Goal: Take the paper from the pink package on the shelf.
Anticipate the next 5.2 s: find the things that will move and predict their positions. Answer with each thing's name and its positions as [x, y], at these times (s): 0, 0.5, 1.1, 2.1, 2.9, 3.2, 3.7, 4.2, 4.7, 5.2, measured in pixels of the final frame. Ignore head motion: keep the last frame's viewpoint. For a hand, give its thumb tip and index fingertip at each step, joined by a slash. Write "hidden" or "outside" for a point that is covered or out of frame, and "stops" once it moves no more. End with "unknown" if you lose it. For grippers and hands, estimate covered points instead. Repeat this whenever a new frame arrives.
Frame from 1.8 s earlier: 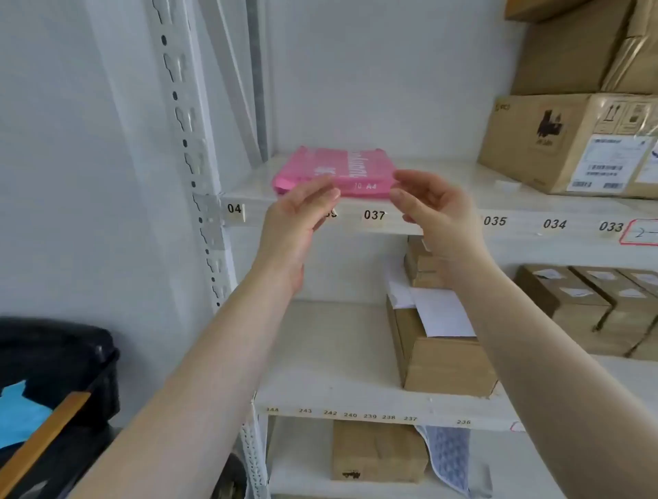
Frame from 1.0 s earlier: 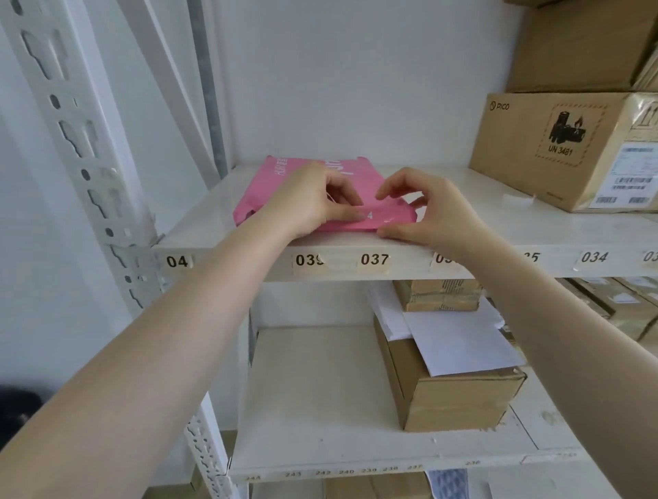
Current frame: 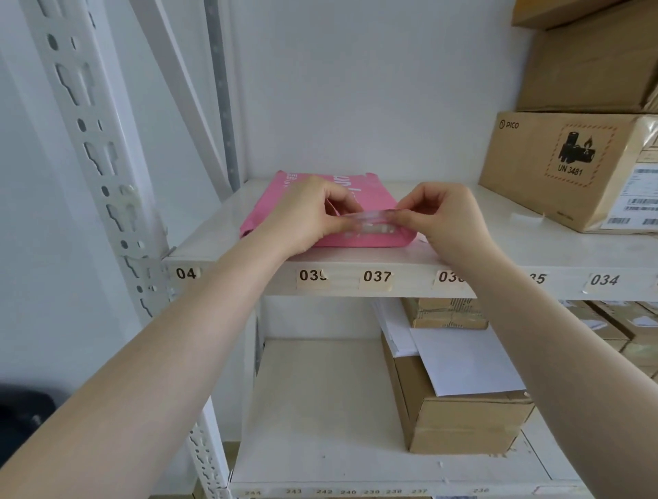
pink paper package: [329, 209] [336, 209] [336, 209] [340, 206] [343, 205] [352, 204] [345, 200] stops
white paper sheets: hidden hidden hidden [337, 225] [335, 223] [340, 233] [322, 285] [327, 355] [381, 426] outside
left hand: [366, 228]/[364, 220] [335, 222]/[341, 198] [298, 225]/[307, 226] [331, 236]/[328, 221] [328, 221]/[323, 225] [327, 228]/[314, 233] [311, 338]/[299, 348] [256, 376]/[239, 344] [335, 416]/[341, 413] [464, 466]/[463, 471]
right hand: [384, 217]/[395, 216] [374, 202]/[381, 203] [334, 199]/[342, 200] [337, 248]/[343, 205] [338, 246]/[347, 204] [353, 219]/[368, 194] [422, 263]/[429, 285] [395, 342]/[382, 349] [444, 443]/[430, 445] outside

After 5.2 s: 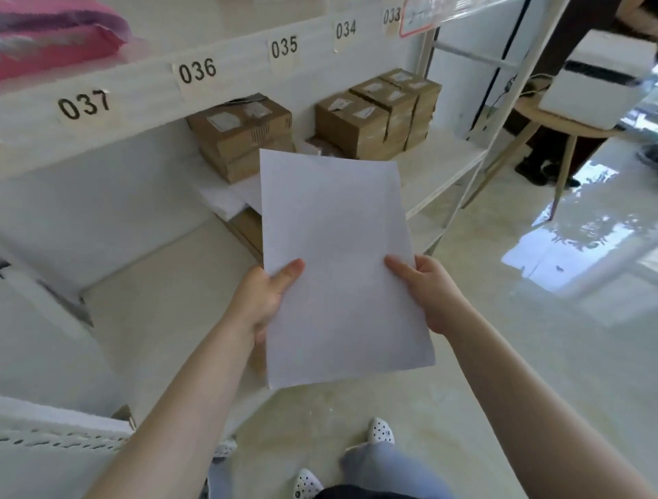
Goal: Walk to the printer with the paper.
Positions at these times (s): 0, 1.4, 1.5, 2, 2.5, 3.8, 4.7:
white paper sheets: [341, 265] [640, 219] outside outside outside outside outside
left hand: [304, 259]/[307, 263] [619, 209]/[617, 209] [639, 198]/[633, 199] outside outside outside outside
right hand: [386, 258]/[378, 268] outside outside outside outside outside outside

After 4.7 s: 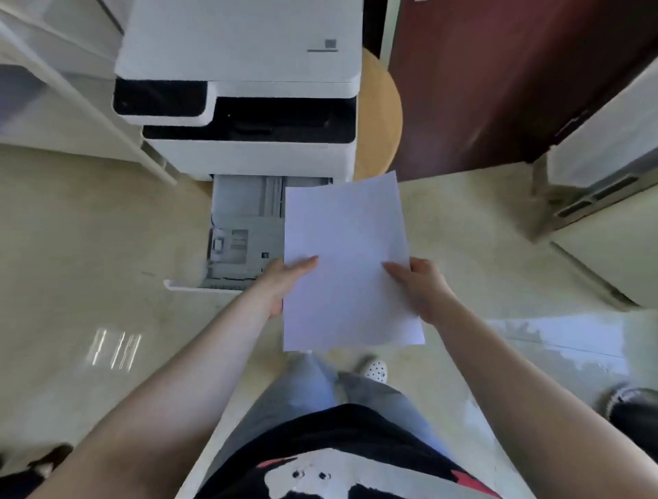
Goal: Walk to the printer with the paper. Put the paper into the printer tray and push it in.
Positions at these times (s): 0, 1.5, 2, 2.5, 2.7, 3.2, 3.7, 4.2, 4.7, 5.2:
white paper sheets: [349, 263] [269, 225] stops
left hand: [322, 262]/[320, 265] [240, 214]/[233, 219] [237, 217]/[228, 218] [228, 229]/[215, 215] [229, 242]/[204, 223] [245, 253]/[197, 229] [253, 271]/[198, 228] [250, 260]/[206, 219] [226, 212]/[219, 208] [223, 209]/[219, 206]
right hand: [385, 267]/[385, 273] [296, 227]/[300, 229] [291, 227]/[293, 228] [293, 226]/[297, 230] [293, 238]/[308, 224] [273, 256]/[323, 224] [267, 274]/[324, 230] [271, 257]/[318, 221] [304, 213]/[313, 205] [302, 212]/[311, 210]

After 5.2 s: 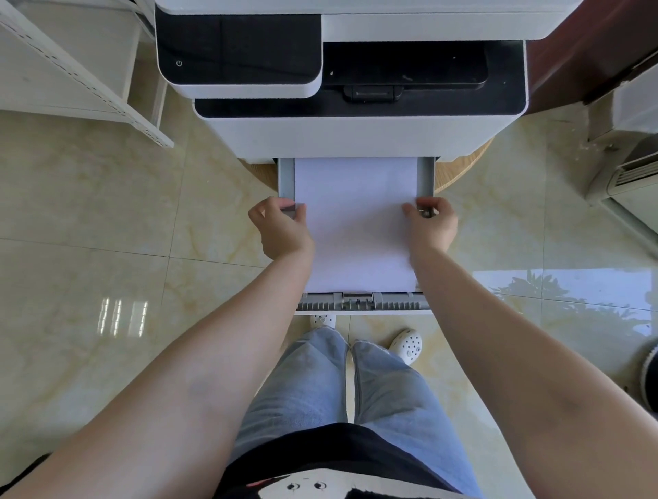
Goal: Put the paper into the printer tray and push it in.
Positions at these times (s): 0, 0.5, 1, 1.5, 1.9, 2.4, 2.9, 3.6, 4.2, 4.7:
left hand: [299, 206]/[292, 202] [300, 196]/[297, 185] [302, 232]/[282, 212] [300, 247]/[274, 234] [288, 253]/[285, 251] [292, 252]/[289, 251] [291, 252]/[285, 249] [304, 253]/[287, 250] [291, 251]/[288, 248] [290, 250]/[281, 256]
right hand: [405, 206]/[415, 201] [409, 197]/[416, 184] [413, 236]/[432, 218] [412, 248]/[427, 234] [422, 254]/[423, 256] [418, 256]/[419, 260] [420, 253]/[422, 257] [413, 252]/[422, 254] [420, 253]/[422, 255] [422, 252]/[421, 256]

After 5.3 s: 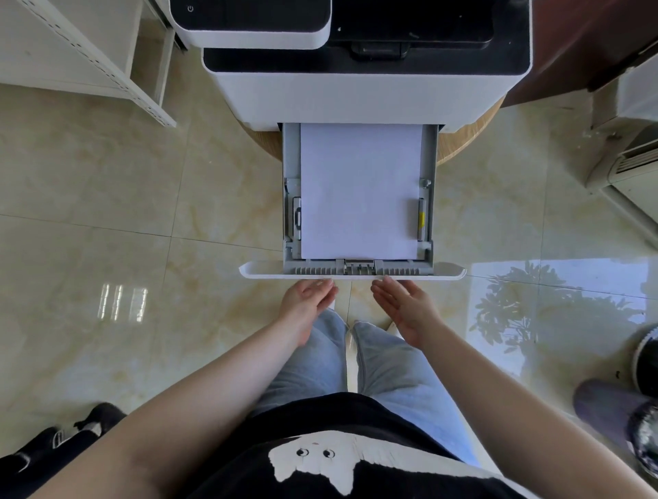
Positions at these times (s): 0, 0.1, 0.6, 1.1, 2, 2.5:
gray printer paper tray: [359, 202] [359, 202] [358, 195] [358, 156] [360, 121] [360, 120]
left hand: [332, 282]/[331, 283] [333, 280]/[334, 279] [327, 260]/[324, 257] [332, 175]/[332, 188] [336, 119]/[324, 142] [338, 115]/[324, 141]
right hand: [386, 277]/[385, 278] [384, 276]/[387, 275] [388, 259]/[392, 255] [389, 172]/[380, 186] [378, 128]/[383, 143] [378, 125]/[384, 142]

